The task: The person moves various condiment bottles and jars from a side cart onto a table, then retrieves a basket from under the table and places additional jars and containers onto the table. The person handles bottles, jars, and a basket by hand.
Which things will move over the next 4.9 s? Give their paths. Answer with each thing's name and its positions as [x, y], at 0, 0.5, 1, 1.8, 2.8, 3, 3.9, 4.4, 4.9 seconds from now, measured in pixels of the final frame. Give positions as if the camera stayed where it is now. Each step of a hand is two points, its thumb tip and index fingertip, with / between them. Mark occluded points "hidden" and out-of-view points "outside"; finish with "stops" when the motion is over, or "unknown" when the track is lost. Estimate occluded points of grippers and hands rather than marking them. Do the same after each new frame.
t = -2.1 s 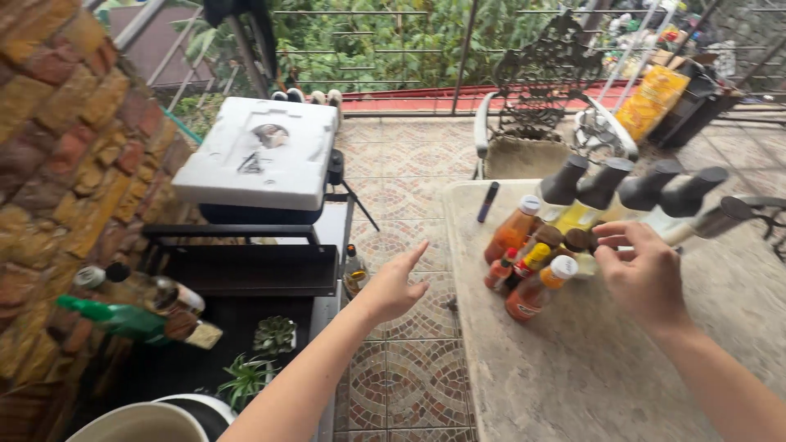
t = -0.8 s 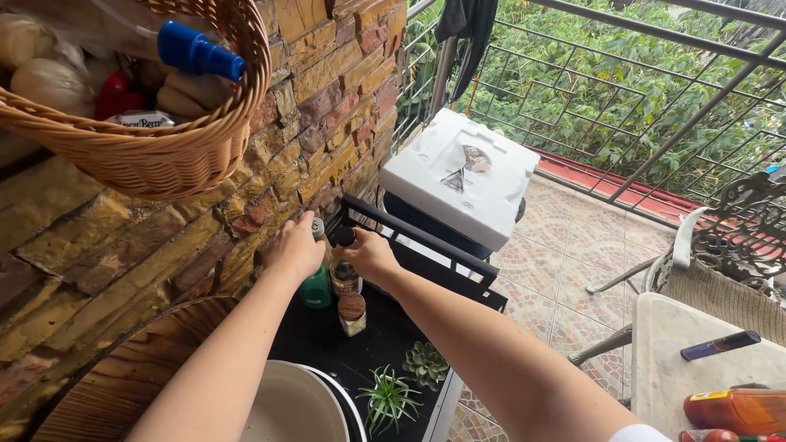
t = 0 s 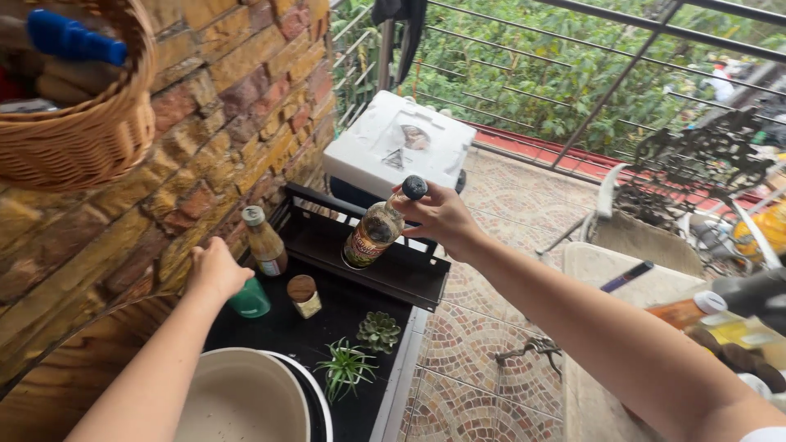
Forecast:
dark sauce bottle with black cap: [377, 230] [733, 326] outside [730, 414] [730, 403] stops
brown sauce bottle with white cap: [264, 243] [264, 243] [264, 243] [264, 243] [264, 243] [264, 243] [270, 254] [268, 255] [323, 242]
small spice jar with wooden lid: [303, 296] [303, 296] [303, 296] [303, 296] [303, 296] [303, 296] [303, 297] [304, 298] [419, 257]
right hand: [396, 201]/[394, 191] outside outside [724, 400]/[712, 382] outside [700, 245]/[698, 213] [304, 315]/[291, 272] [306, 319]/[297, 285] [417, 272]/[423, 238]

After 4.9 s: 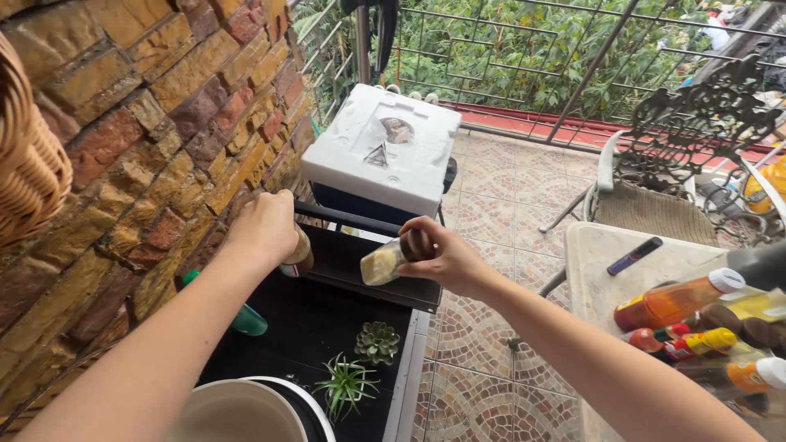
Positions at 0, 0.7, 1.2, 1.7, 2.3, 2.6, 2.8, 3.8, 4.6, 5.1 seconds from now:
brown sauce bottle with white cap: [295, 252] [660, 397] hidden hidden [669, 390] [664, 399] stops
small spice jar with wooden lid: [395, 257] [737, 418] [707, 426] [689, 415] [682, 407] stops
left hand: [278, 223]/[281, 214] [639, 363]/[643, 350] [660, 399]/[670, 385] [665, 402]/[677, 380] [646, 396]/[655, 344] [601, 393]/[590, 343] [639, 425]/[615, 389] outside/[746, 429] outside outside
right hand: [397, 272]/[401, 235] [727, 441]/[733, 400] [688, 441]/[700, 406] [668, 426]/[683, 393] [665, 426]/[696, 388] outside/[771, 423] outside outside outside outside

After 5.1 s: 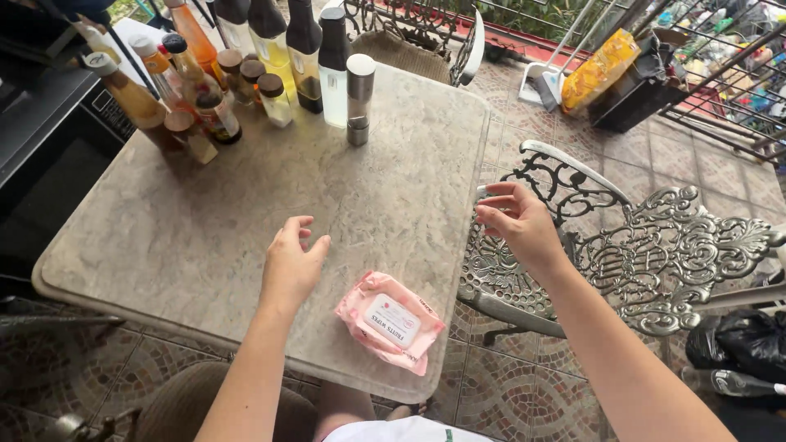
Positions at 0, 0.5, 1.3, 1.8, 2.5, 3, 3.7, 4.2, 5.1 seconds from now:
ornate metal chair without cushion: [589, 258] [589, 258] [589, 258] [589, 258] [583, 245] [594, 251] [602, 238] [584, 201] [564, 183]
left hand: [326, 238]/[308, 217] [374, 259]/[350, 240] [515, 300]/[482, 294] [552, 328]/[525, 334] [642, 306]/[625, 306] [646, 326]/[629, 325] [706, 294]/[675, 340] [693, 227]/[665, 266] [684, 197]/[673, 198]
right hand: [480, 210]/[485, 192] [498, 200]/[493, 178] [622, 187]/[605, 170] [634, 174]/[624, 164] [648, 196]/[641, 184] [670, 194]/[667, 170] [659, 189]/[659, 197] [650, 147]/[649, 154] [638, 124]/[640, 128]

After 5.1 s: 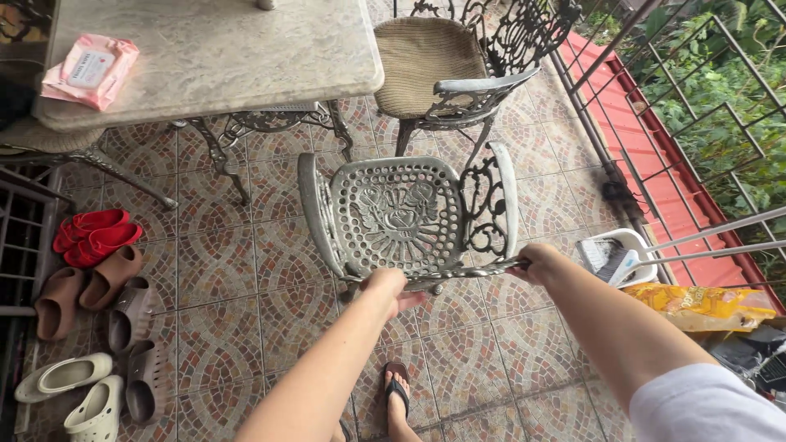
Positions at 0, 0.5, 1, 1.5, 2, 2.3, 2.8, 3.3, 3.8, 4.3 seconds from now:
ornate metal chair without cushion: [405, 221] [420, 216] [407, 138] stops
white perforated plastic basket: [270, 97] [270, 97] [270, 97] [270, 97] [270, 97] [270, 97] [264, 86] [252, 108] [258, 105] [264, 115]
left hand: [395, 280]/[401, 282] [350, 263]/[347, 263] [249, 216]/[248, 222] [229, 175]/[229, 183] [269, 132]/[266, 132] [273, 97]/[262, 87] [274, 58]/[253, 51] [281, 76]/[257, 67] [251, 68]/[249, 60] [247, 82]/[242, 67]
right hand: [520, 257]/[517, 261] [529, 231]/[542, 235] [390, 146]/[399, 150] [311, 131]/[312, 134] [316, 115]/[318, 117] [324, 90]/[327, 89] [331, 56]/[336, 44] [287, 94]/[285, 84] [334, 59]/[345, 51] [341, 81]/[343, 77]

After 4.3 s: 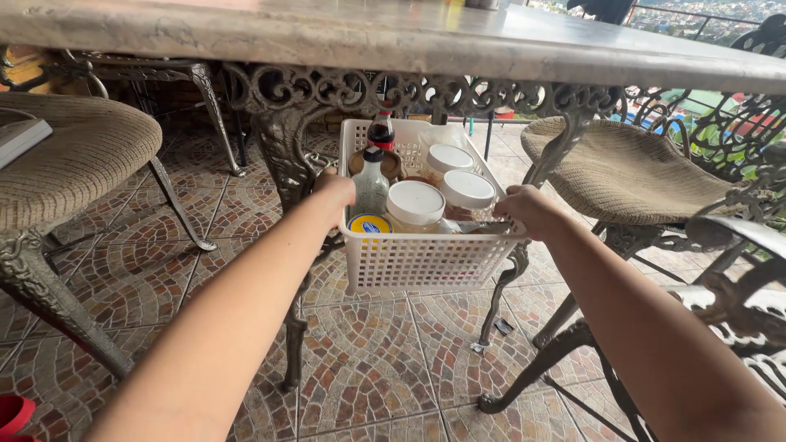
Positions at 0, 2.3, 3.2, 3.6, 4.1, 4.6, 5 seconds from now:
white perforated plastic basket: [420, 215] [460, 177] [419, 162] [411, 144] [376, 143] [389, 129] [406, 113]
left hand: [347, 197]/[344, 179] [248, 158]/[250, 151] [242, 40]/[238, 10] outside outside [197, 23]/outside [192, 38]/outside

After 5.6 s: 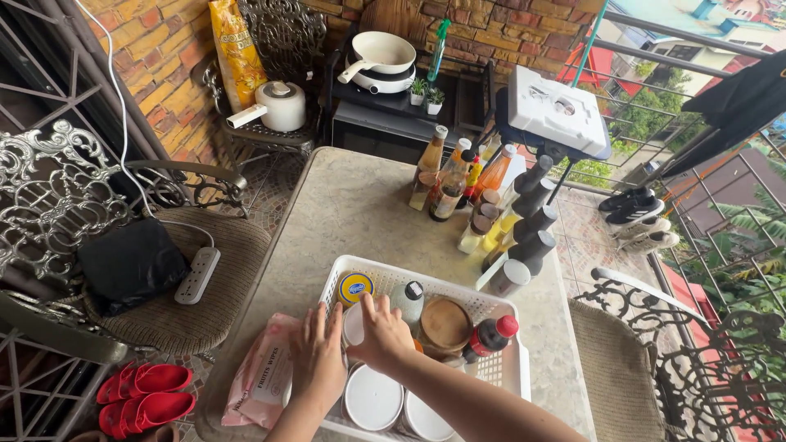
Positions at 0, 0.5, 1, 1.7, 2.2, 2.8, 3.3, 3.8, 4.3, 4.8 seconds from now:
white-lidded jar of pale grains: [356, 325] [405, 248] [418, 188] [413, 204] [412, 200] [420, 200] stops
frosted bottle with black cap: [409, 303] [409, 303] [409, 303] [409, 303] [409, 303] [409, 303] [408, 298] [429, 242] [454, 215] [450, 214]
small jar with yellow lid: [356, 290] [356, 290] [356, 290] [356, 290] [356, 290] [356, 290] [356, 290] [356, 290] [383, 280] [383, 287]
left hand: [340, 350]/[336, 301] [358, 279]/[365, 233] [373, 243]/[375, 202] [385, 245]/[384, 214] [376, 251]/[375, 222] [409, 284]/[419, 262] [393, 307]/[398, 280] [383, 253]/[390, 227] [389, 289]/[387, 266] [381, 303]/[388, 274]
right hand: [352, 357]/[363, 297] [402, 263]/[410, 205] [413, 195]/[435, 159] [406, 206]/[428, 179] [413, 208]/[430, 171] [459, 287]/[444, 266] [413, 298]/[414, 277] [451, 206]/[453, 201] [462, 201]/[465, 190] [461, 204]/[462, 192]

